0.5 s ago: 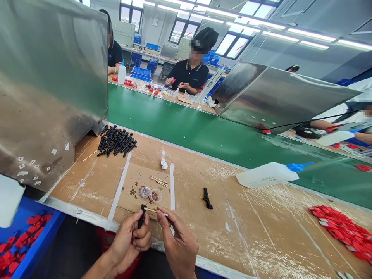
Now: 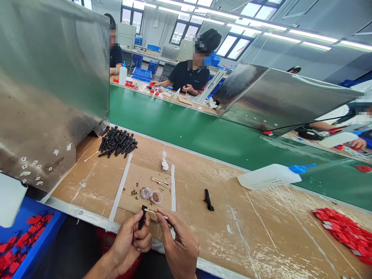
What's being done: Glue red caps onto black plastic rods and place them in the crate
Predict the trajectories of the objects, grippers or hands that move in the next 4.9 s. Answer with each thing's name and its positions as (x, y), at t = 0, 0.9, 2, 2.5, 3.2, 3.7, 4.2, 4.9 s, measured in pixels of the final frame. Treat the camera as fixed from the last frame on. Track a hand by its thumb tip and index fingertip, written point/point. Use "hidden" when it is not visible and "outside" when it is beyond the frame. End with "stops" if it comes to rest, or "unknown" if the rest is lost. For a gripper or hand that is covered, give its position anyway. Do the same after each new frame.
black plastic rod: (142, 217) (145, 235) hidden hidden (136, 272) (141, 267) outside (152, 278)
cotton swab: (156, 214) (163, 195) stops
red cap with blue part: hidden hidden hidden hidden (129, 238) (144, 240) (149, 257) (169, 266)
left hand: (142, 211)/(148, 224) (145, 228)/(150, 245) unknown
right hand: (160, 218)/(157, 211) (177, 210)/(177, 199) unknown

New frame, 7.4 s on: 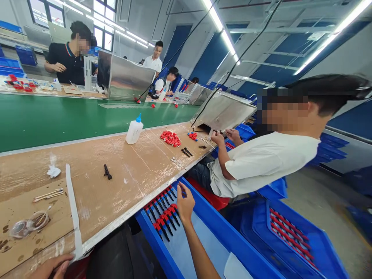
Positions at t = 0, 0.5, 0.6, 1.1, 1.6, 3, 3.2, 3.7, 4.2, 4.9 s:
black plastic rod: (107, 172) (105, 177) (107, 186) (53, 267) (33, 267) stops
cotton swab: (45, 213) (45, 213) (45, 213) (40, 220) (34, 227) (41, 244) (38, 246) (34, 248) (35, 249) (26, 255)
right hand: (176, 186)/(177, 182) (106, 182)/(102, 177) (104, 193)/(99, 190) (59, 229)/(63, 212) (28, 231)/(25, 230) (39, 247)/(37, 243) (36, 249)/(32, 247) (30, 251)/(24, 252) (30, 253)/(22, 254) (22, 265)/outside

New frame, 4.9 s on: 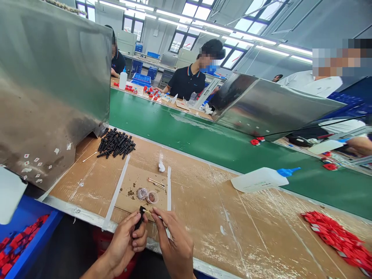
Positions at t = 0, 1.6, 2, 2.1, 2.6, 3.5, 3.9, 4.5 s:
black plastic rod: (139, 219) hidden hidden hidden hidden (144, 255) outside (149, 263)
cotton swab: (153, 214) (158, 198) stops
red cap with blue part: hidden hidden (18, 233) (2, 241) (63, 253) (136, 228) (144, 250) (161, 250)

